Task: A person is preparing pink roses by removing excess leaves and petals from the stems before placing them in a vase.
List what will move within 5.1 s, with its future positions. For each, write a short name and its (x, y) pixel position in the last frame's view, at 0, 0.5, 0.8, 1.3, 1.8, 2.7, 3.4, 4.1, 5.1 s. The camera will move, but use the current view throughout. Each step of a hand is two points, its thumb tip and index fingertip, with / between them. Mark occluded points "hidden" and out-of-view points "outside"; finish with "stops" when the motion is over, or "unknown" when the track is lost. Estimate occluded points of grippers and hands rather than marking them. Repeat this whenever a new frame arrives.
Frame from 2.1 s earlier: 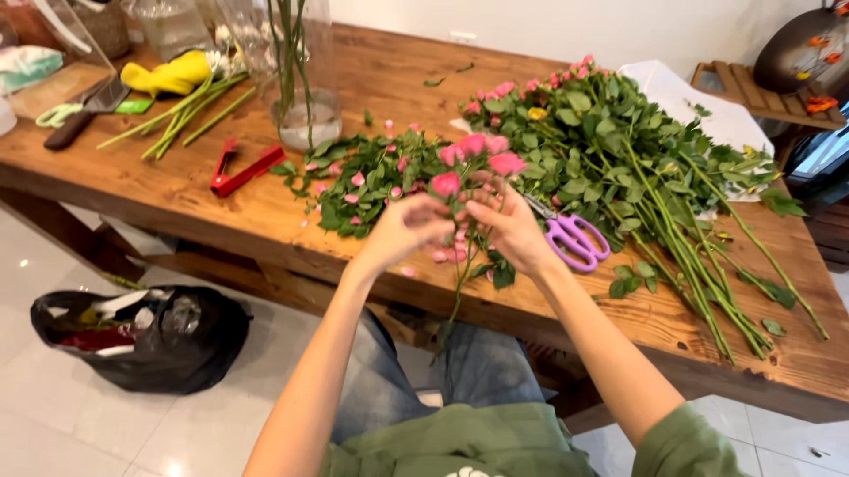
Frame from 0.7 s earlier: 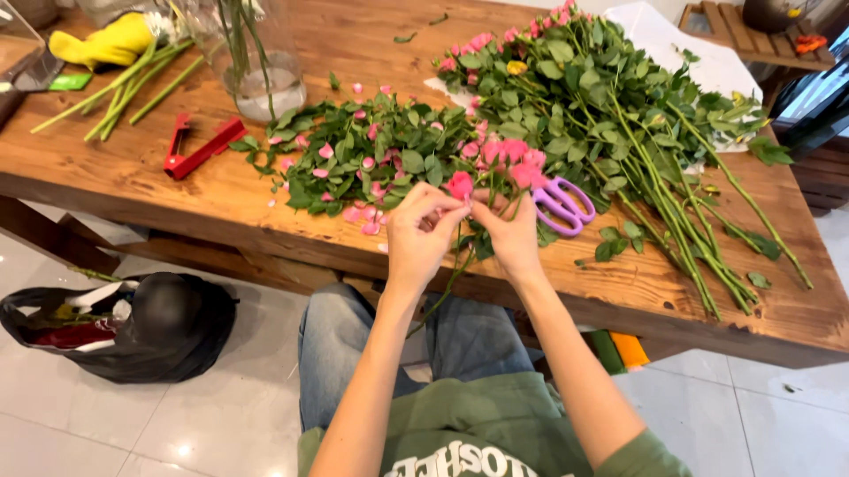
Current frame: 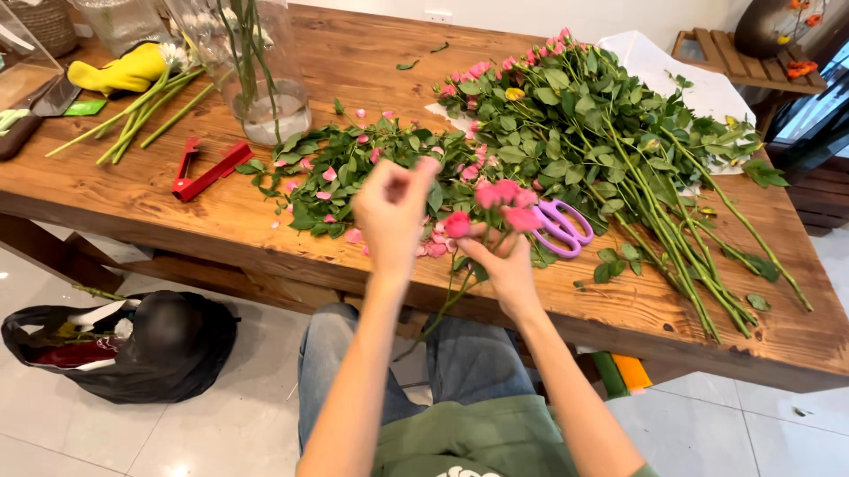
pink spray rose stem: (483, 245) (486, 249) (487, 249) (487, 234) (488, 227) (491, 225) (501, 227) (504, 221) (507, 242)
left hand: (431, 165)/(425, 182) (491, 239)/(490, 210) (482, 226)/(479, 199) (471, 204)/(457, 166) (483, 194)/(473, 192) (464, 172)/(466, 174) (491, 192)/(487, 184) (487, 187)/(488, 196) (494, 241)/(502, 217)
right hand: (457, 242)/(472, 214) (461, 260)/(460, 230) (475, 259)/(479, 211) (476, 212)/(486, 201) (472, 202)/(482, 188) (479, 205)/(489, 196) (491, 207)/(500, 198) (494, 200)/(503, 189) (493, 247)/(501, 220)

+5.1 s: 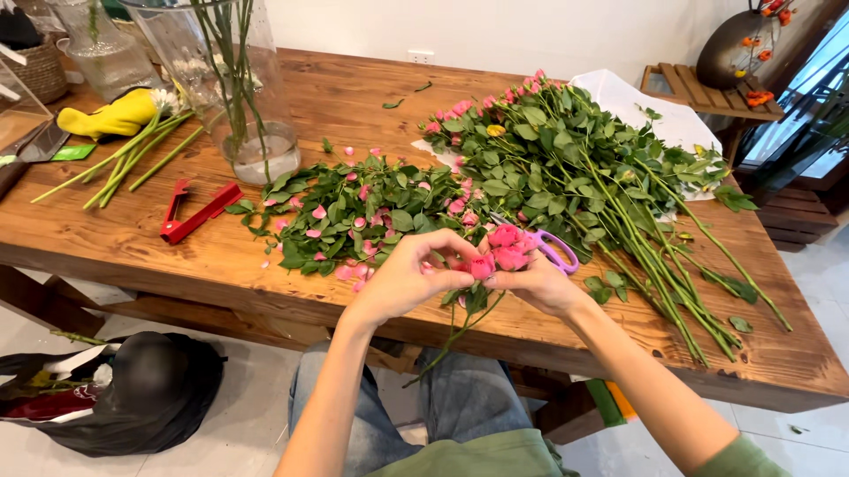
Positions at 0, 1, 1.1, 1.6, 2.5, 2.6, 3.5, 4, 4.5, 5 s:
pink spray rose stem: (488, 281) (464, 251) (467, 249) (470, 244) (479, 240) (479, 241) (476, 259) (481, 253) (473, 246) (477, 234)
left hand: (475, 281)/(482, 257) (449, 238)/(441, 214) (451, 239)/(437, 206) (456, 223)/(451, 222) (426, 192)/(417, 166) (454, 199)/(452, 190) (467, 230)/(468, 223) (443, 177)/(428, 182) (467, 221)/(461, 217) (468, 215)/(468, 212)
right hand: (475, 285)/(482, 258) (444, 240)/(462, 229) (444, 236)/(466, 227) (448, 224)/(475, 226) (454, 221)/(482, 221) (450, 223)/(479, 223) (473, 253)/(500, 240) (475, 256)/(508, 235) (453, 236)/(489, 222) (461, 214)/(496, 209)

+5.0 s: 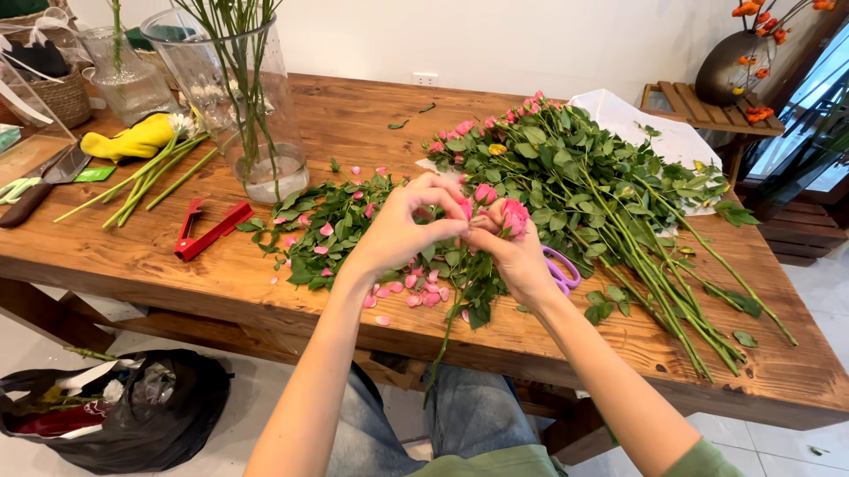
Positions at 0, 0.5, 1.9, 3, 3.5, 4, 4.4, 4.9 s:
pink spray rose stem: (478, 249) (473, 245) (471, 248) (477, 241) (477, 240) (477, 241) (486, 235) (490, 232)
left hand: (468, 231)/(468, 228) (498, 226)/(483, 185) (463, 207)/(458, 198) (453, 163)/(464, 145) (469, 199)/(469, 187) (469, 196)/(467, 191) (453, 175)/(457, 166) (490, 204)/(480, 203)
right hand: (462, 230)/(496, 225) (459, 228)/(479, 226) (459, 221)/(493, 220) (478, 218)/(507, 222) (479, 214)/(507, 221) (478, 215)/(505, 223) (489, 206)/(516, 212) (494, 202)/(517, 211)

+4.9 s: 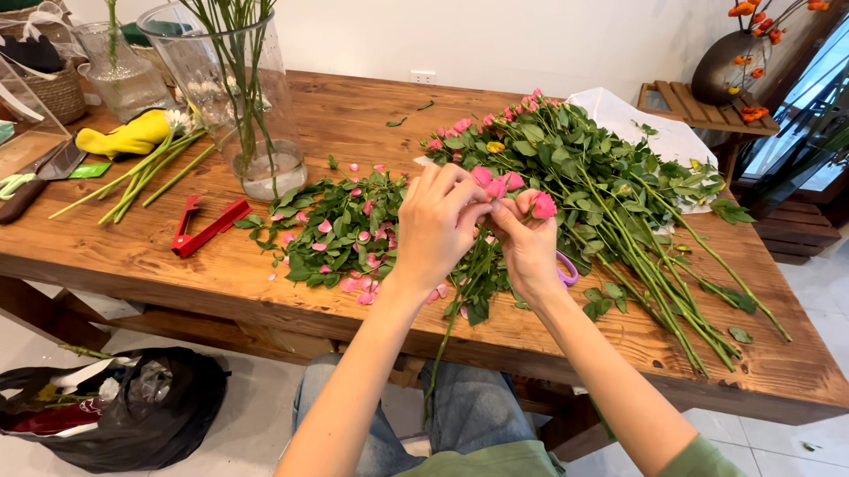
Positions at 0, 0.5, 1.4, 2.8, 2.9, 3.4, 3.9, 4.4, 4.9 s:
pink spray rose stem: (491, 232) (490, 236) (494, 238) (493, 237) (490, 236) (471, 234) (471, 237) (470, 235) (478, 234)
left hand: (492, 204)/(481, 203) (430, 145)/(423, 143) (484, 203)/(480, 210) (414, 170)/(414, 151) (456, 175)/(443, 149) (457, 191)/(457, 178) (474, 201)/(474, 191) (446, 160)/(449, 159) (487, 201)/(485, 193)
right hand: (494, 202)/(518, 211) (492, 209)/(520, 212) (482, 206)/(518, 214) (482, 209)/(514, 212) (474, 210)/(506, 209) (463, 218)/(460, 211) (467, 212)/(461, 210) (467, 222)/(461, 223) (473, 210)/(469, 204)

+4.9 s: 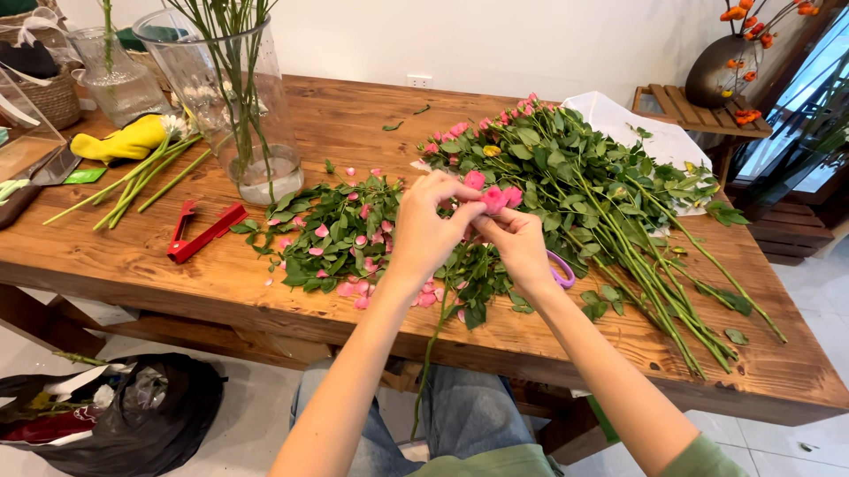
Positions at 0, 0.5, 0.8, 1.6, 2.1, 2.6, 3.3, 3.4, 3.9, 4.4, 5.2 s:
pink spray rose stem: (475, 238) (478, 238) (478, 235) (484, 238) (491, 239) (486, 249) (480, 245) (480, 248) (458, 253) (429, 238) (452, 231)
left hand: (484, 205)/(482, 197) (486, 213)/(484, 207) (481, 213)/(478, 207) (494, 206)/(482, 201) (507, 216)/(499, 218) (476, 212)/(486, 205) (481, 196)/(482, 189) (465, 175)/(467, 173) (473, 288)/(467, 257) (442, 279)/(444, 270) (462, 190)/(454, 189)
right hand: (470, 215)/(466, 208) (481, 211)/(470, 207) (474, 211)/(464, 205) (477, 211)/(470, 207) (488, 216)/(475, 208) (485, 235)/(473, 236) (486, 230)/(475, 237) (486, 235)/(473, 243) (456, 236)/(441, 226) (458, 220)/(458, 196) (464, 201)/(466, 202)

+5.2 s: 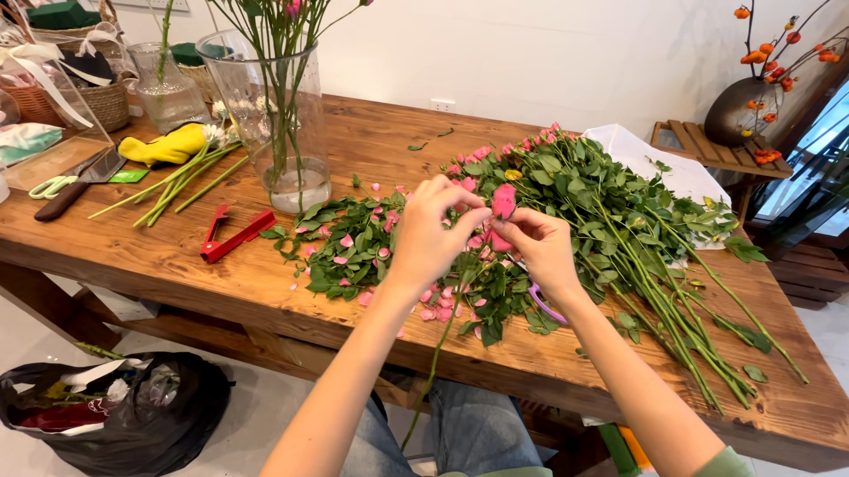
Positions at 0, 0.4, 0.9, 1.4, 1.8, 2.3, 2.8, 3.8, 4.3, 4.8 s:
pink spray rose stem: (478, 249) (491, 252) (491, 261) (493, 265) (493, 264) (506, 264) (357, 155) outside outside outside
left hand: (490, 211)/(483, 208) (507, 222)/(501, 217) (428, 176)/(432, 160) (508, 227)/(509, 220) (498, 180)/(495, 180) (474, 346)/(476, 333) (374, 153)/(386, 170) outside outside outside
right hand: (490, 221)/(492, 222) (501, 224)/(501, 225) (513, 234)/(508, 231) (502, 238)/(500, 235) (513, 235)/(507, 233) (529, 218)/(526, 217) (516, 269)/(514, 249) (384, 195)/(384, 190) (359, 171)/(358, 169) (334, 157)/(329, 157)

